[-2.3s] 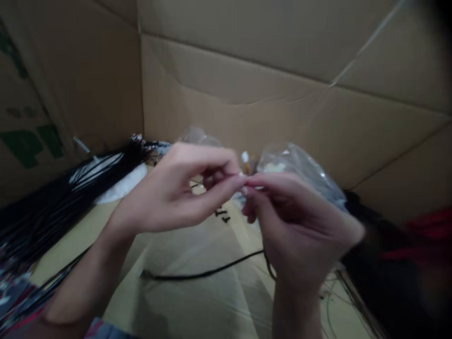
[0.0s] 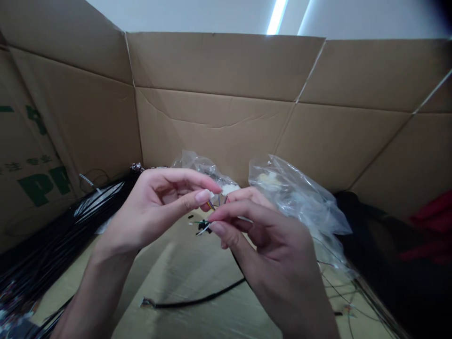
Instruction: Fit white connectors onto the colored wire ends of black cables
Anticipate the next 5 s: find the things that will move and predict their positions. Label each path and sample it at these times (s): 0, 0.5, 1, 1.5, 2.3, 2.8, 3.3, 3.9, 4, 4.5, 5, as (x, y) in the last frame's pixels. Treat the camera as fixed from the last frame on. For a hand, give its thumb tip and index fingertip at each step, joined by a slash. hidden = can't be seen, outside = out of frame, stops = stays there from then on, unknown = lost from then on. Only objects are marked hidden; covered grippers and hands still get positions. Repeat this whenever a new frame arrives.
black cable with colored wire ends: (230, 287) (240, 291) (230, 295) (234, 292) (242, 283) (252, 278) (252, 275) (250, 268) (250, 268) (249, 267) (241, 262)
small white connector: (212, 197) (219, 204) (225, 203) (227, 207) (216, 203) (228, 217) (230, 218) (230, 218) (230, 218) (231, 219) (230, 222)
left hand: (216, 194)/(223, 190) (223, 199)/(230, 199) (230, 201)/(235, 201) (232, 204)/(237, 207) (222, 196)/(218, 175) (235, 203)/(223, 188) (230, 208)/(219, 197) (233, 206)/(223, 200) (235, 206)/(224, 201) (234, 209)/(224, 206) unknown
right hand: (215, 218)/(208, 224) (210, 236)/(219, 243) (224, 223)/(215, 229) (225, 224)/(219, 238) (239, 214)/(242, 225) (251, 214)/(250, 238) (249, 217)/(253, 244) (249, 218)/(249, 243) (250, 219)/(250, 244) (247, 214)/(247, 245) (243, 216)/(241, 238)

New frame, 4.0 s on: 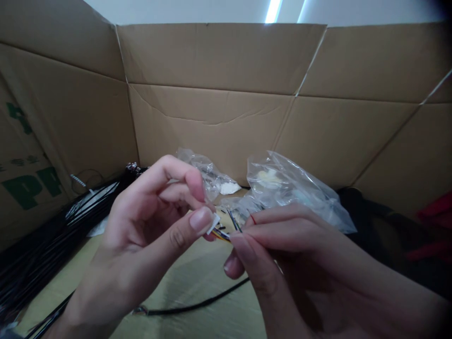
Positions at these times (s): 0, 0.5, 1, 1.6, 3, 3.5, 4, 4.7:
black cable with colored wire ends: (234, 288) (233, 286) (223, 279) (222, 275) hidden hidden hidden (224, 261)
small white connector: (213, 223) (213, 225) (213, 228) (212, 232) hidden hidden hidden (201, 202)
right hand: (238, 223)/(236, 256) (235, 218)/(233, 256) (231, 220)/(224, 248) (227, 214)/(220, 232) unknown

